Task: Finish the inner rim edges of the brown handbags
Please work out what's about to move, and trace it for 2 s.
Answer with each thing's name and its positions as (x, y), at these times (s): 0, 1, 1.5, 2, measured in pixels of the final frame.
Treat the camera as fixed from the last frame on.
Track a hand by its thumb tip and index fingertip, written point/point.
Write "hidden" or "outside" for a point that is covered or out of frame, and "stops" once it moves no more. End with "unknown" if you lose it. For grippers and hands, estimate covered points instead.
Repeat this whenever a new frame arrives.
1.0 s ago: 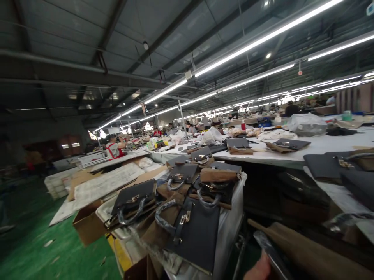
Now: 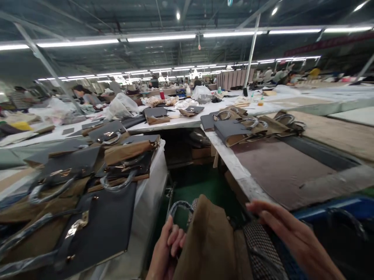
dark handbag with brown lining: (209, 245) (214, 258) (227, 256) (216, 263)
left hand: (172, 216)/(168, 246) (167, 228)/(172, 215) outside/(218, 252) (191, 244)/(196, 221)
right hand: (260, 224)/(248, 211) (264, 244)/(255, 248) (237, 236)/(239, 266) (243, 244)/(248, 279)

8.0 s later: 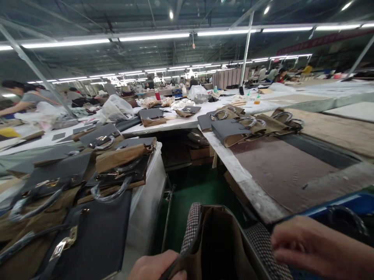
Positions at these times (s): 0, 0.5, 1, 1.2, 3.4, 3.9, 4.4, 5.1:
dark handbag with brown lining: hidden (198, 260) (188, 265) (188, 264) (186, 257) (190, 256) (188, 267) (183, 269)
right hand: (261, 243)/(270, 252) (199, 217)/(202, 218) (190, 215)/(197, 216) (189, 217)/(196, 218) unknown

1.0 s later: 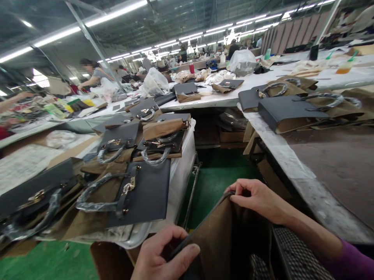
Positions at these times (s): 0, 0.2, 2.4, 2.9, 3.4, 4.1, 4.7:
dark handbag with brown lining: (234, 245) (234, 243) (232, 236) (234, 236) (230, 244) (228, 246) (226, 242)
left hand: (196, 243)/(188, 252) (195, 243)/(190, 249) (199, 238)/(203, 246) unknown

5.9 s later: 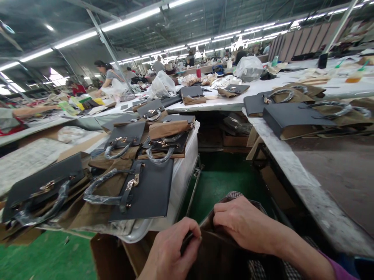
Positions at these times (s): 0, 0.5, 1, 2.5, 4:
dark handbag with brown lining: (222, 255) (225, 248) (223, 245) (226, 242) (226, 243)
left hand: (194, 238)/(197, 244) (197, 236)/(198, 240) (198, 236)/(202, 228) (197, 232)/(199, 231) (222, 206)/(218, 209)
right hand: (222, 224)/(226, 236) (239, 243)/(240, 238) (234, 207)/(236, 214) (231, 203)/(238, 210) (230, 203)/(233, 208)

